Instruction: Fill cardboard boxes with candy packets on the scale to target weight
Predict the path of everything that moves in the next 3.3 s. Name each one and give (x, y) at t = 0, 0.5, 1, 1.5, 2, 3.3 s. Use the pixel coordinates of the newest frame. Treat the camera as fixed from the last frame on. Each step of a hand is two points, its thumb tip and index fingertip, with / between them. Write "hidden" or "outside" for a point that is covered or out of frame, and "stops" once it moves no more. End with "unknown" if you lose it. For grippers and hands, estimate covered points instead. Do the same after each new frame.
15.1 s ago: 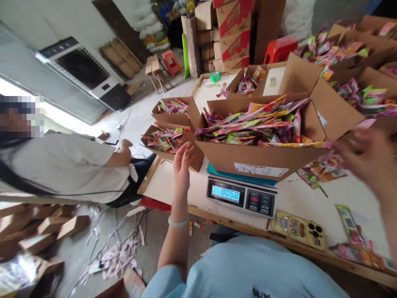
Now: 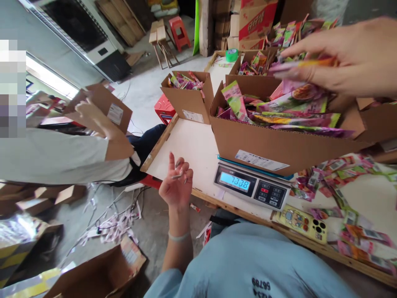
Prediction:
small bunch of candy packets: hidden hidden hidden (320, 156) outside hidden
left hand: (177, 177)/(173, 156) (177, 175)/(172, 155) (178, 174)/(173, 157) (197, 166)/(188, 159) (196, 162)/(186, 156) (199, 168)/(191, 160)

